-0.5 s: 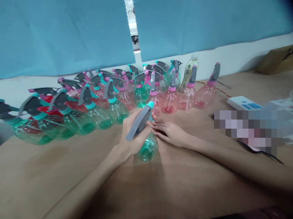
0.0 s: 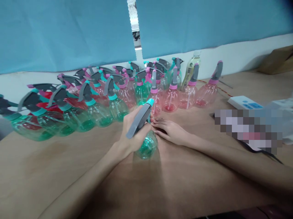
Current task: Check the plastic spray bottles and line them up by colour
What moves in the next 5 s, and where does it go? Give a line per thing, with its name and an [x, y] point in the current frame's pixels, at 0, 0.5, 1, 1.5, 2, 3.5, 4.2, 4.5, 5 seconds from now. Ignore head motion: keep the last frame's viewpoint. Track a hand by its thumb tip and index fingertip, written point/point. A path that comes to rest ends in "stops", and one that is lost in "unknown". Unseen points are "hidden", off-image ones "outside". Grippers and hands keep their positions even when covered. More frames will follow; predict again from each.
left hand: [149, 124]/[150, 123] [152, 121]/[154, 109] [156, 119]/[154, 107] [153, 119]/[155, 109] [154, 119]/[155, 108] [151, 121]/[153, 123] [154, 122]/[157, 115] [154, 122]/[156, 115] [153, 122]/[155, 118]

